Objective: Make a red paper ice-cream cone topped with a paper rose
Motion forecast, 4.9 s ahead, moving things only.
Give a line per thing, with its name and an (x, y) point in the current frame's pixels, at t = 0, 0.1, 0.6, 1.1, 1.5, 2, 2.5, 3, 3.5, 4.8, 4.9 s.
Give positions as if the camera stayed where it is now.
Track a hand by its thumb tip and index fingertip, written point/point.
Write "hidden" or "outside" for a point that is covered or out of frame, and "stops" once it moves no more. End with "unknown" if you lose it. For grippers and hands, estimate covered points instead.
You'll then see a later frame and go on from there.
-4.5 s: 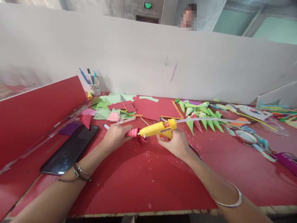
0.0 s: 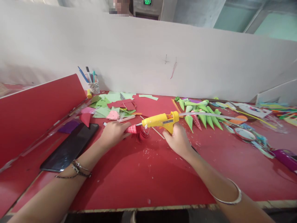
yellow hot glue gun: (162, 121) (162, 120) (163, 121) (162, 123) (162, 122) (160, 123) (164, 119) (164, 121) (162, 122) (167, 117) (172, 115)
red paper cone with white grid: (132, 129) (132, 129) (132, 128) (133, 129) (131, 127) (131, 127) (133, 128) (131, 127) (131, 127) (128, 123) (127, 122)
left hand: (129, 131)/(129, 126) (130, 131)/(131, 123) (129, 130)/(133, 120) (132, 132)/(133, 123) (127, 127)/(129, 121) (126, 126)/(129, 121) (125, 127)/(130, 123) (129, 126)/(131, 119) (126, 126)/(126, 124) (123, 126)/(121, 125) (123, 124)/(120, 124)
right hand: (164, 129)/(165, 130) (165, 129)/(165, 128) (160, 128)/(163, 122) (163, 128)/(163, 120) (165, 129)/(164, 120) (162, 132)/(161, 128) (166, 128)/(166, 129) (162, 128)/(163, 127) (163, 130)/(163, 126) (165, 125)/(169, 121) (170, 122)/(173, 119)

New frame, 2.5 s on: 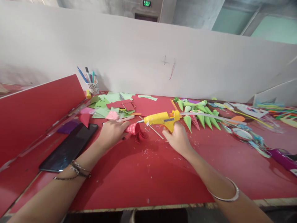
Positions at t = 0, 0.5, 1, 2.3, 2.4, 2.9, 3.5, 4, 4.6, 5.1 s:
yellow hot glue gun: (163, 119) (163, 121) (161, 122) (166, 117) (170, 115) (174, 122) stops
red paper cone with white grid: (132, 129) (131, 127) (130, 127) (127, 123) (126, 123) (124, 122) (122, 120) (122, 120) (123, 121) (124, 122)
red spiral paper rose: (141, 135) (141, 135) (141, 135) (141, 135) (141, 135) (141, 135) (141, 135) (141, 135) (137, 138) (142, 141)
left hand: (124, 127)/(129, 123) (128, 127)/(130, 119) (125, 126)/(125, 124) (122, 126)/(120, 125) (123, 125)/(119, 124) (123, 125)/(120, 123) (125, 122)/(120, 126) (126, 122)/(121, 126) stops
right hand: (165, 128)/(165, 129) (161, 128)/(162, 127) (162, 130)/(162, 126) (164, 125)/(168, 121) (169, 122)/(172, 119) (173, 129)/(172, 125) (185, 137)/(189, 138) (141, 151)/(139, 129) (141, 141)/(134, 134) (148, 140)/(143, 135)

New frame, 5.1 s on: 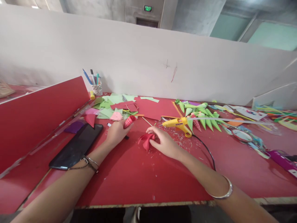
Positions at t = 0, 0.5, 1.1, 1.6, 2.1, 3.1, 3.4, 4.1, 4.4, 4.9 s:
red paper cone with white grid: (129, 122) (130, 123) (131, 123) (136, 124) stops
red spiral paper rose: (147, 141) (149, 144) (148, 144) (150, 135) (150, 135) (149, 138) (151, 136) (155, 132) stops
left hand: (132, 124)/(127, 128) (132, 125)/(129, 128) (136, 126)/(130, 132) (144, 127)/(142, 132) (147, 128)/(148, 127) (147, 130)/(146, 135) (147, 131)/(147, 135) (147, 130)/(148, 133) (147, 129)/(149, 130) (147, 130)/(152, 128)
right hand: (152, 140)/(147, 135) (149, 149)/(146, 142) (150, 145)/(149, 140) (153, 138)/(154, 133) (153, 137)/(155, 130) (150, 146)/(145, 135) (151, 145)/(145, 136) (155, 137)/(153, 126) (157, 134)/(155, 127) (161, 129)/(157, 125)

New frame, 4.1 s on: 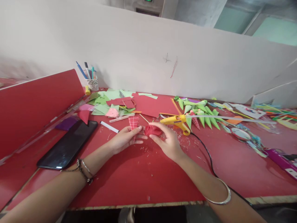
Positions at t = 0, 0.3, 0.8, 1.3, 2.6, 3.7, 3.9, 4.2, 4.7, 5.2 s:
red paper cone with white grid: (134, 124) (133, 123) (132, 124) (132, 123) (136, 127) (143, 134) (144, 134) (144, 135) stops
red spiral paper rose: (152, 130) (152, 130) (152, 130) (153, 130) (155, 129) (158, 129) (157, 130) stops
left hand: (143, 128)/(144, 131) (143, 127)/(146, 128) (142, 128)/(149, 126) (141, 128)/(148, 127) (146, 132)/(149, 135) (142, 138)/(141, 141) (141, 139)/(141, 142) (142, 139)/(141, 143) stops
right hand: (151, 136)/(150, 124) (154, 133)/(152, 125) (158, 128)/(154, 123) (158, 131)/(155, 124) (158, 133)/(155, 124) (161, 130)/(157, 124) (159, 130)/(157, 124) (155, 133)/(153, 127) (154, 135)/(150, 128) (154, 132)/(151, 126)

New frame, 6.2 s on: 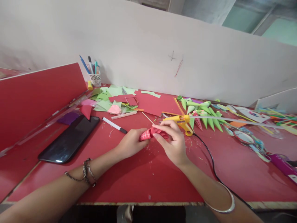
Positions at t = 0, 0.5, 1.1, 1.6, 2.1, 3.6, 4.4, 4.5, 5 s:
red spiral paper rose: (158, 133) (157, 133) (157, 135) (157, 135) (156, 135) (152, 137) (150, 137) stops
left hand: (147, 140)/(150, 140) (148, 139)/(148, 137) (147, 141)/(147, 139) (147, 138)/(146, 137) (145, 139)/(145, 139) (143, 139)/(141, 141) (148, 141)/(148, 139) stops
right hand: (156, 133)/(153, 126) (154, 135)/(151, 127) (154, 135)/(152, 131) (155, 135)/(153, 134) (155, 135)/(152, 133) (152, 141)/(148, 136) (153, 140)/(151, 131) (153, 140)/(150, 130) (153, 141)/(148, 133)

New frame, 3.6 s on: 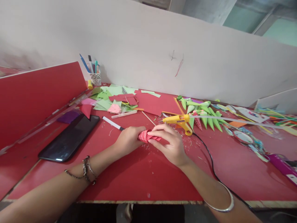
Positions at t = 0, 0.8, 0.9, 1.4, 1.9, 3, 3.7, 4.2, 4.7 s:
red paper cone with white grid: (143, 136) (142, 136) (141, 136) (141, 137) (142, 134) (142, 134) (146, 129) (150, 126) (154, 129)
red spiral paper rose: (152, 136) (149, 136) (149, 135) (149, 137) (149, 132) (141, 126) (138, 119) (141, 118) (145, 125)
left hand: (142, 138)/(141, 140) (148, 140)/(148, 139) (149, 141)/(150, 138) (149, 142)/(149, 139) (148, 140)/(148, 136) (154, 136)/(152, 136) (145, 122)/(144, 123) (138, 115)/(140, 113) (141, 121)/(145, 119)
right hand: (152, 140)/(148, 135) (153, 139)/(151, 131) (153, 139)/(150, 129) (153, 140)/(148, 132) (151, 144)/(155, 121) (147, 142)/(148, 123) (151, 135)/(148, 128) (153, 133)/(150, 125) (152, 135)/(150, 129)

